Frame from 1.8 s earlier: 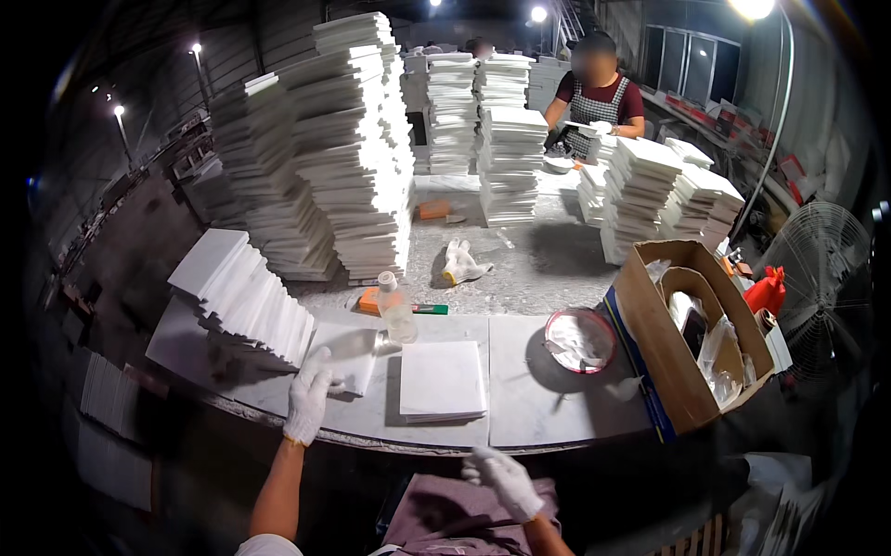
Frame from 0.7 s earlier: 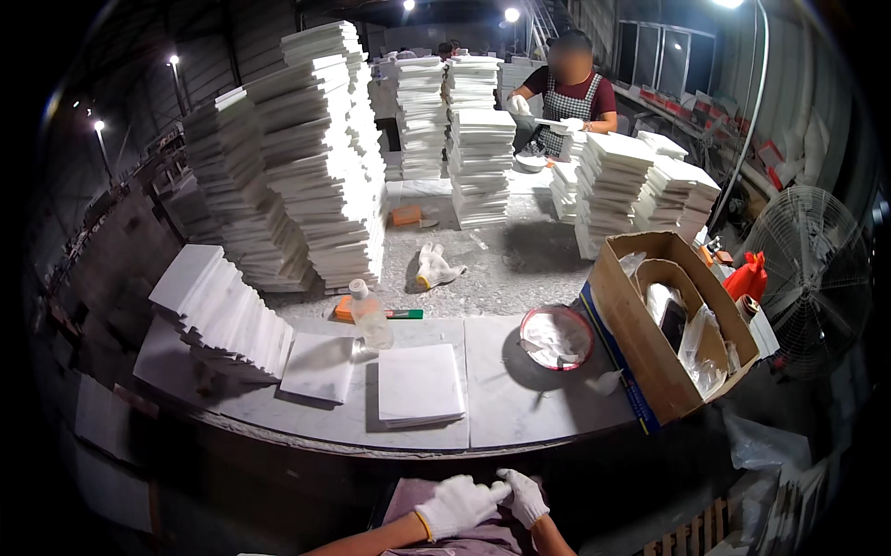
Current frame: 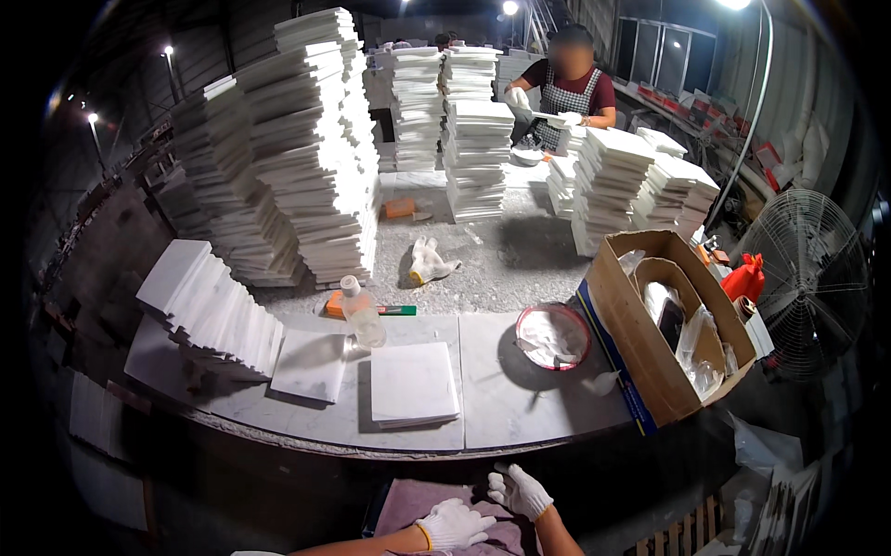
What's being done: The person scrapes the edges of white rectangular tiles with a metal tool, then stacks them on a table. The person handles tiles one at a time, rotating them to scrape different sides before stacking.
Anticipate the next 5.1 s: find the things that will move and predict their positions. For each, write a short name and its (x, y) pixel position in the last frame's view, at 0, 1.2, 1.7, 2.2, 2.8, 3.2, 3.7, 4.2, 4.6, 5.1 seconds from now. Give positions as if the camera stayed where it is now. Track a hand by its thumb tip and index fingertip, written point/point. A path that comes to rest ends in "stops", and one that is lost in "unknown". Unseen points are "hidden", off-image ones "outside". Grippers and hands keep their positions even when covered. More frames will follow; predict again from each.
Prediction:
left hand: (484, 536)/(486, 522) (485, 536)/(488, 521) (486, 536)/(487, 522) (486, 536)/(488, 521) (484, 537)/(489, 520) (483, 538)/(488, 521) (446, 434)/(451, 411) (436, 386)/(434, 360) (474, 448)/(477, 413) (380, 419)/(364, 397)
right hand: (512, 465)/(497, 467) (512, 466)/(496, 465) (513, 465)/(497, 466) (513, 465)/(497, 466) (512, 465)/(496, 466) (511, 466)/(495, 467) (513, 465)/(498, 466) (517, 464)/(500, 466) (520, 461)/(503, 462) (491, 476)/(478, 474)

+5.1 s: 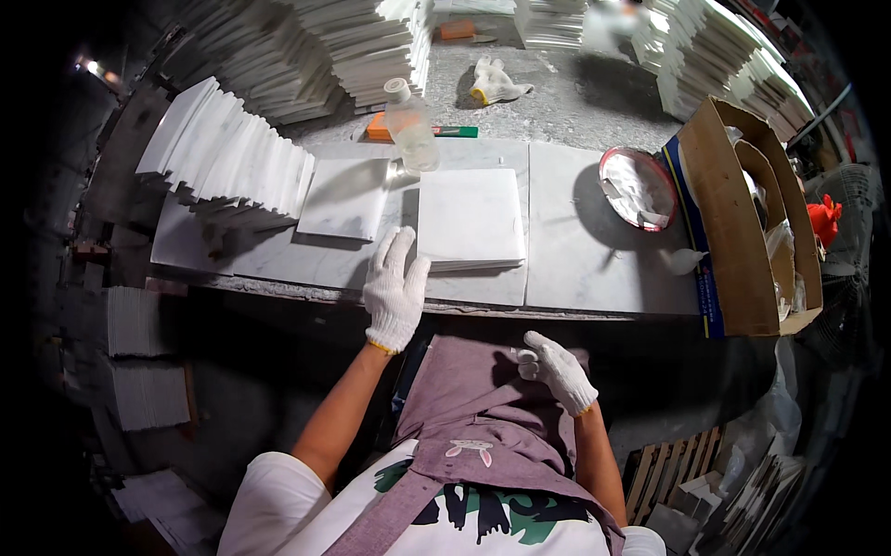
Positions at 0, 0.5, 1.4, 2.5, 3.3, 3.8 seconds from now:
white square marble tile: (469, 214) (469, 214) (479, 227) (482, 246) stops
left hand: (425, 261)/(407, 233) (459, 262)/(445, 237) (479, 207)/(458, 183) (440, 243)/(449, 234) (497, 312)/(504, 299) (520, 319)/(529, 316)
right hand: (544, 344)/(528, 338) (530, 315)/(515, 301) (508, 334)/(495, 317) (484, 366)/(479, 315) (546, 347)/(523, 314) (547, 343)/(505, 301)

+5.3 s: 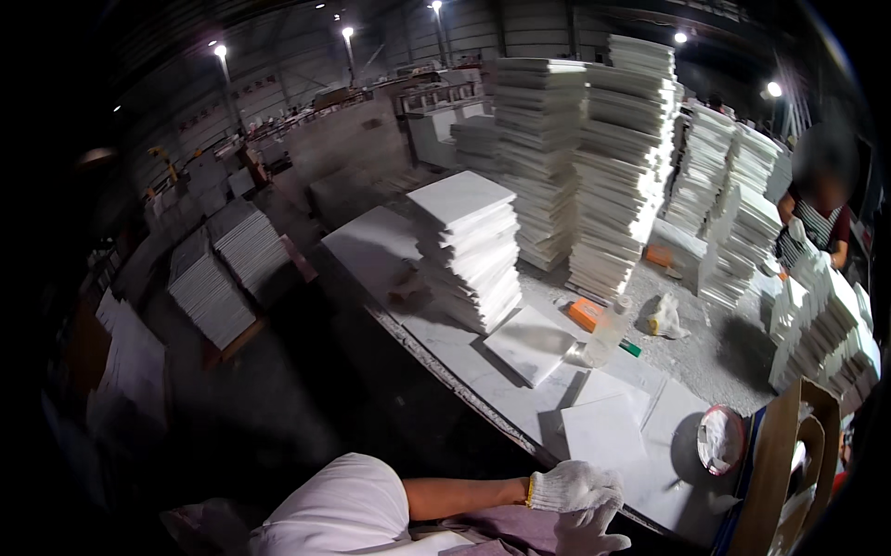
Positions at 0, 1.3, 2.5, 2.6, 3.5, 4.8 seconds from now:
left hand: (612, 493)/(615, 491) (609, 495)/(610, 495) (606, 501)/(611, 496) (603, 494)/(604, 491) (595, 490)/(596, 486) (542, 458)/(547, 462)
right hand: (609, 522)/(604, 484) (600, 516)/(598, 484) (590, 507)/(589, 481) (589, 506)/(589, 479) (573, 495)/(574, 473) (546, 454)/(549, 439)

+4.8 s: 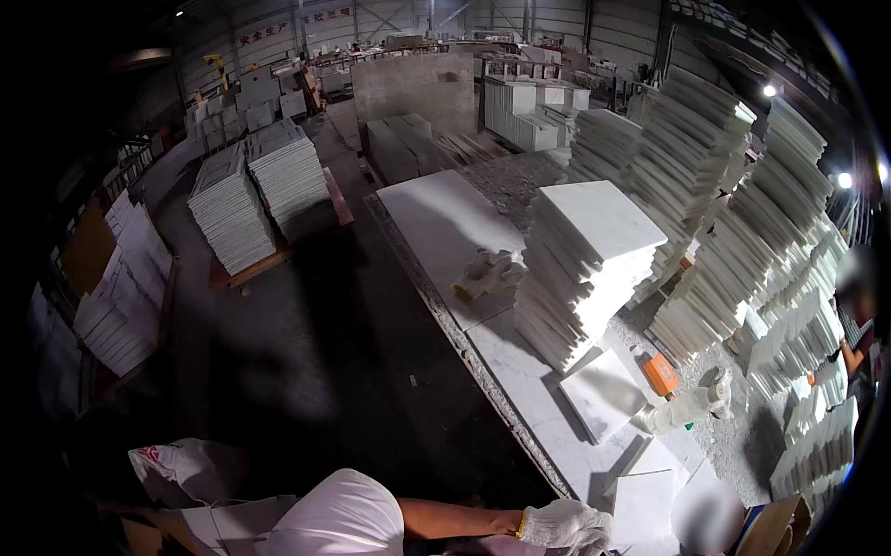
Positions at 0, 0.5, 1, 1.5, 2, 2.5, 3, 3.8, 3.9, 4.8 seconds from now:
left hand: (596, 530)/(597, 532) (600, 520)/(603, 522) (602, 523)/(598, 527) (606, 543)/(610, 541) (621, 529)/(619, 532) (657, 548)/(658, 545) (667, 525)/(669, 501) outside/(654, 554) outside/(652, 554) (637, 549)/(661, 531)
right hand: (588, 516)/(591, 498) (590, 500)/(592, 483) (584, 494)/(586, 478) (596, 511)/(600, 495) outside outside outside outside/(655, 555) outside outside

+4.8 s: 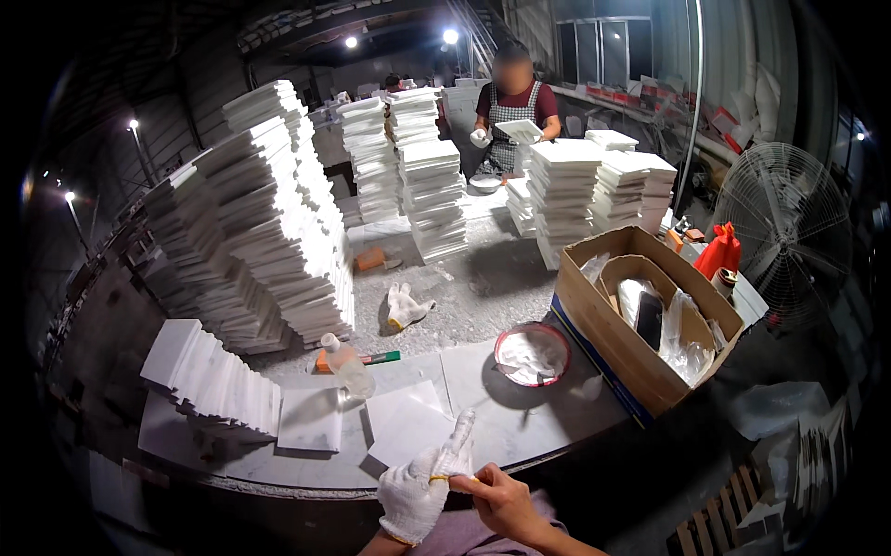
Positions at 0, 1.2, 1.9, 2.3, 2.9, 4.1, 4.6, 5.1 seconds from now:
white square marble tile: (415, 436) (415, 436) (415, 436) (415, 436) (423, 440) (419, 444) (421, 442) (426, 467)
left hand: (444, 474)/(434, 449) (504, 505)/(514, 480) (519, 510)/(532, 484) (532, 514)/(545, 488) (444, 450)/(433, 421) (449, 511)/(449, 505) (443, 510)/(444, 503) (406, 501)/(415, 478)
right hand: (473, 489)/(452, 478) (474, 457)/(467, 427) (440, 440)/(421, 417) (458, 438)/(439, 428) (501, 437)/(499, 425) (466, 461)/(458, 451) (446, 450)/(447, 453) (466, 483)/(463, 480)

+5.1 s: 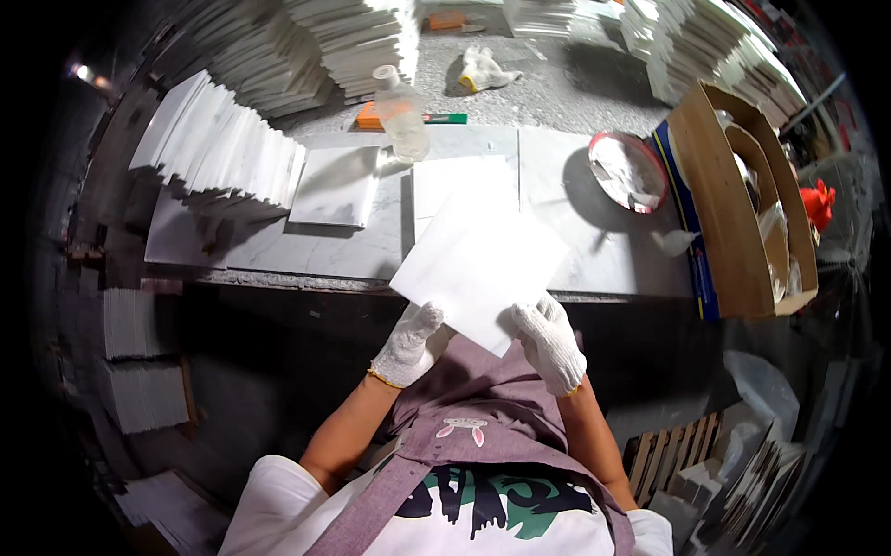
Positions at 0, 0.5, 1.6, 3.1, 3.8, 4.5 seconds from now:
white square marble tile: (480, 270) (490, 286) (481, 289) (503, 344) (517, 341) (541, 355)
left hand: (438, 313)/(453, 280) (460, 327)/(461, 301) (446, 311)/(450, 287) (491, 320)/(489, 320) (503, 318)/(499, 315) (510, 333)/(524, 307)
right hand: (517, 304)/(511, 298) (514, 343)/(502, 321) (507, 359)/(495, 313) (532, 364)/(522, 342) (527, 370)/(524, 347) (520, 390)/(528, 372)

